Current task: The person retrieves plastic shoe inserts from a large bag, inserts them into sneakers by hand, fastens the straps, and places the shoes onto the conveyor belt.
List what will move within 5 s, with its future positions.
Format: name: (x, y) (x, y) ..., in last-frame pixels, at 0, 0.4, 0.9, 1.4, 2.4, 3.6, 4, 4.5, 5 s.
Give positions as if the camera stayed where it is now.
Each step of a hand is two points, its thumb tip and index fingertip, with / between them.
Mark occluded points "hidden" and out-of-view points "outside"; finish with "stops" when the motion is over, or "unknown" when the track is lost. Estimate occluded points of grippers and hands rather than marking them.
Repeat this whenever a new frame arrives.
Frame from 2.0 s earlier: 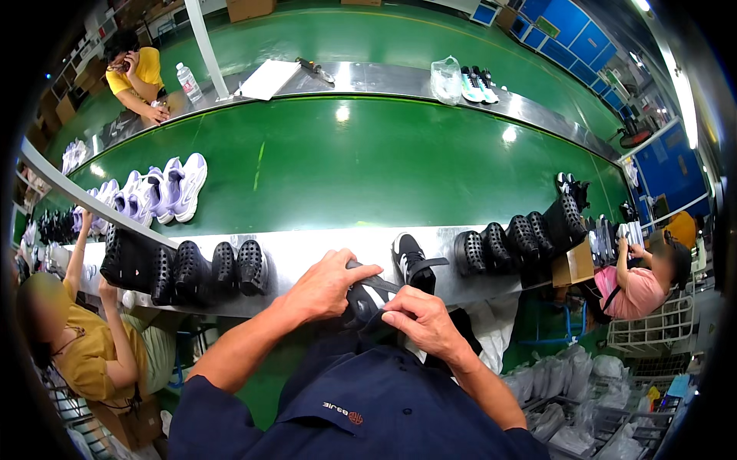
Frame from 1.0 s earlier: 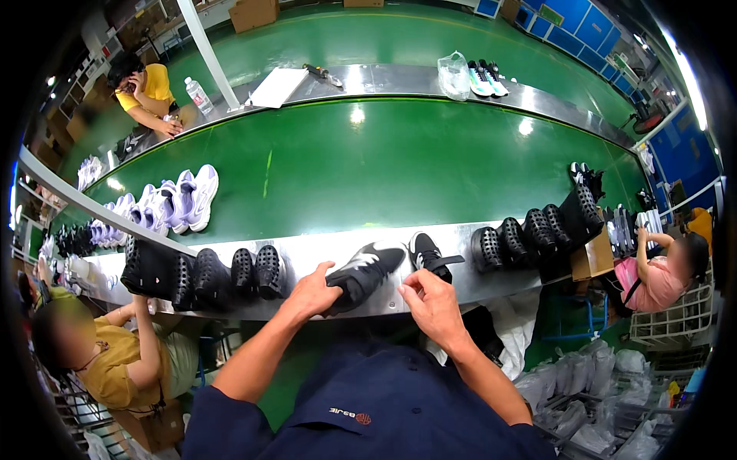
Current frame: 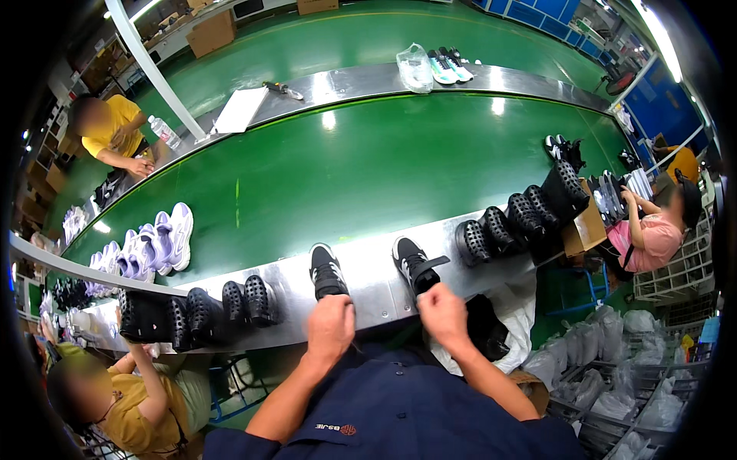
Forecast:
black and white strap sneaker: (328, 276) (334, 281) (334, 281) (334, 281) (334, 281) (334, 281) (339, 280) (340, 288) (314, 244)
black and white strap sneaker: (416, 267) (415, 273) (421, 273) (419, 264) (411, 268) (426, 266) (397, 274) (369, 272) (346, 243)
left hand: (350, 309)/(346, 299) (389, 292)/(382, 288) (399, 293)/(390, 290) (402, 282)/(392, 285) (394, 282)/(395, 288) (410, 291)/(410, 281) (354, 327)/(362, 309) (370, 320)/(373, 300) (348, 282)/(337, 273)
right hand: (411, 302)/(418, 305) (408, 298)/(421, 280) (415, 291)/(422, 286) (399, 288)/(402, 295) (410, 273)/(414, 281) (425, 289)/(433, 284) (402, 289)/(407, 282) (392, 293)/(395, 273) (414, 312)/(414, 305)

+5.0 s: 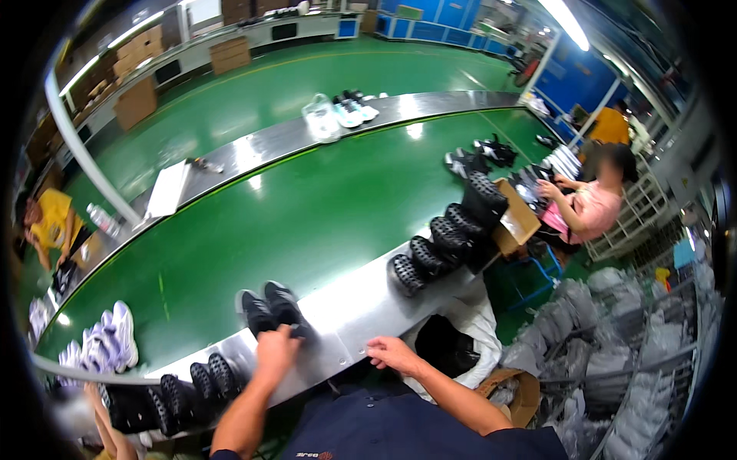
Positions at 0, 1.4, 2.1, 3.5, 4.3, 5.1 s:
black and white strap sneaker: (258, 315) (171, 305) stops
black and white strap sneaker: (284, 308) (190, 293) stops
black perforated plastic shoe insert: hidden hidden hidden (324, 376) (344, 404) (310, 361)
left hand: (299, 341)/(287, 336) (321, 378)/(310, 347) (327, 376)/(314, 347) (330, 368)/(322, 369) (348, 408)/(340, 396) (252, 411)/(241, 413)
right hand: (369, 352)/(368, 346) (599, 426)/(637, 399) (589, 444)/(636, 420) (349, 414)/(350, 412) (357, 409)/(367, 400) (325, 334)/(315, 322)

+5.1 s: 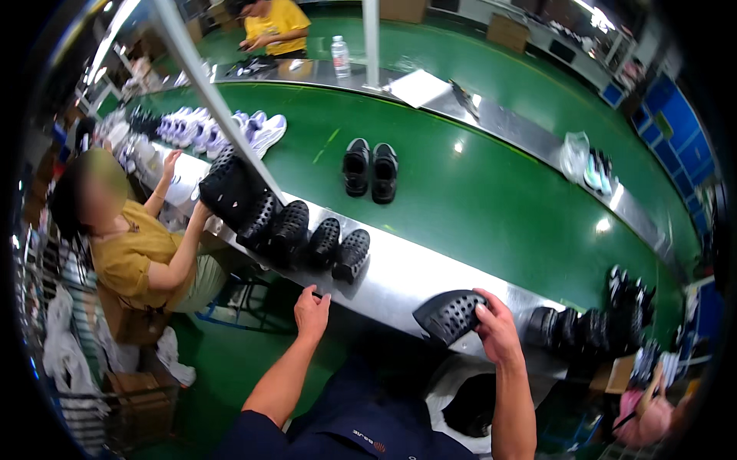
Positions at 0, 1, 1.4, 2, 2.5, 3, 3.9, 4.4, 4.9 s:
black perforated plastic shoe insert: (449, 315) (331, 252) (327, 261) (321, 247) stops
left hand: (328, 296)/(316, 288) (339, 285)/(337, 282) (326, 295)/(322, 295) (370, 259)/(378, 230) (359, 265)/(372, 240) (381, 339)/(400, 310) (372, 339)/(396, 306) (374, 340)/(400, 309) (378, 340)/(401, 309)
right hand: (474, 308)/(470, 292) (335, 236)/(344, 223) (437, 275)/(436, 272) (448, 428)/(447, 428) (443, 436)/(438, 435) (446, 436)/(442, 435) (428, 442)/(424, 440) (439, 440)/(435, 440) (475, 396)/(484, 386)

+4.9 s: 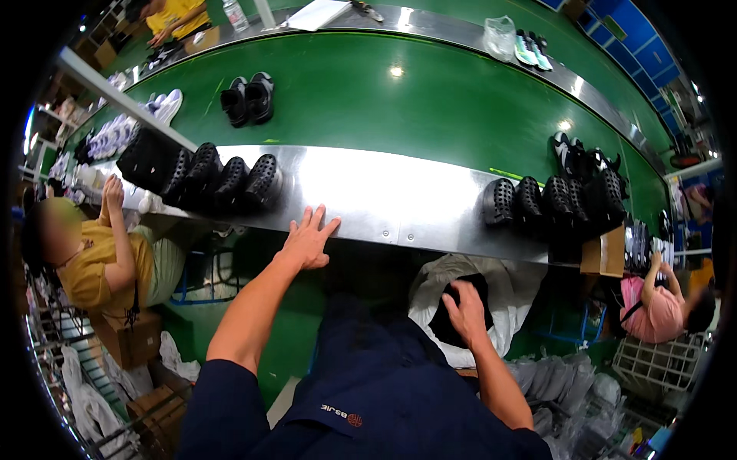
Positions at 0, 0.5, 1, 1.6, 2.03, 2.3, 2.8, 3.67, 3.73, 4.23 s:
black and white strap sneaker: (563, 153) (563, 153) (563, 153) (563, 153) (563, 153) (563, 153) (563, 153) (484, 111) (471, 111) (388, 180)
black and white strap sneaker: (579, 158) (579, 158) (579, 158) (579, 158) (579, 158) (579, 158) (579, 158) (504, 134) (494, 137) (424, 174)
left hand: (322, 259)/(336, 220) (323, 262)/(340, 220) (325, 263)/(342, 223) (312, 271)/(323, 227) (327, 253)/(336, 219) (383, 230)/(396, 206) (384, 236)/(395, 214) (386, 240)/(396, 220) (389, 237)/(399, 216) (390, 175)/(385, 163)
right hand: (446, 298)/(454, 285) (416, 219)/(427, 196) (418, 223)/(428, 201) (399, 223)/(410, 201) (401, 222)/(411, 200) (405, 223)/(414, 201) (546, 157)/(556, 160) (498, 122)/(505, 127) (485, 124)/(493, 130) (398, 203)/(410, 204)

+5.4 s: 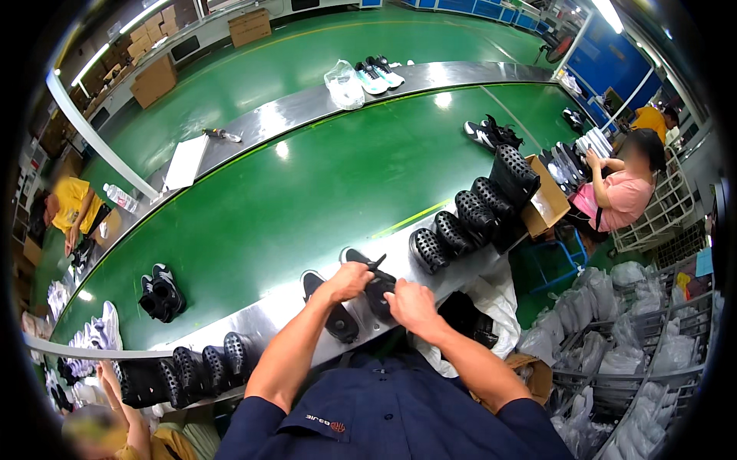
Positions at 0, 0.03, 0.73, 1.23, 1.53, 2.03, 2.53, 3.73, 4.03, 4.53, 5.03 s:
black perforated plastic shoe insert: (214, 368) (214, 368) (214, 368) (214, 368) (212, 370) (285, 330) (348, 338) hidden hidden hidden hidden
black and white strap sneaker: (332, 310) (332, 310) (332, 310) (331, 290) (321, 295) (321, 295) (325, 289) (330, 291) (327, 294) stops
black and white strap sneaker: (374, 287) (374, 280) (381, 266) (370, 283) stops
left hand: (372, 274)/(364, 280) (376, 274)/(368, 278) (379, 297)/(359, 273) (355, 320)/(334, 310) (249, 373)/(238, 374) (294, 361)/(278, 356) (337, 313)/(340, 310) (331, 300)/(327, 278) (329, 308)/(322, 298) (320, 317)/(319, 305) (325, 317)/(312, 298)
right hand: (386, 295)/(402, 294) (384, 294)/(399, 291) (393, 282)/(401, 275) (385, 297)/(395, 290) (400, 300)/(407, 294) (322, 335)/(324, 326) (357, 354)/(370, 323) (350, 315)/(349, 306) (344, 318)/(349, 306) (341, 313)/(349, 303) (337, 311)/(348, 303)

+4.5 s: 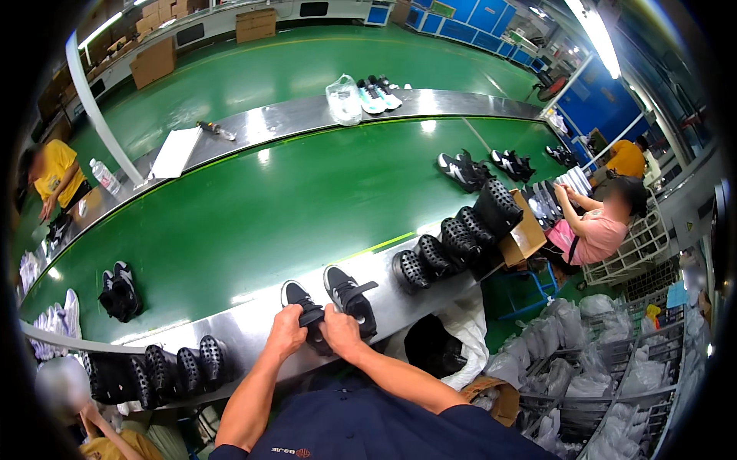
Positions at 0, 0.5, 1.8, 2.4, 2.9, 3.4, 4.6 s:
black and white strap sneaker: (304, 313) (306, 310) (261, 248) (249, 264) stops
black and white strap sneaker: (350, 300) (350, 300) (290, 238) (277, 247) stops
pair of black and white sneakers: (463, 170) (463, 170) (463, 170) (463, 170) (454, 174) (382, 170) (316, 279)
left hand: (301, 329)/(301, 317) (305, 329)/(294, 309) (302, 276)/(288, 263) (349, 310)/(342, 289) unknown
right hand: (321, 326)/(330, 317) (318, 324)/(329, 317) (383, 329)/(382, 324) (444, 188)/(451, 190) (470, 184)/(485, 178) (395, 178)/(406, 171) (435, 272)/(454, 267)

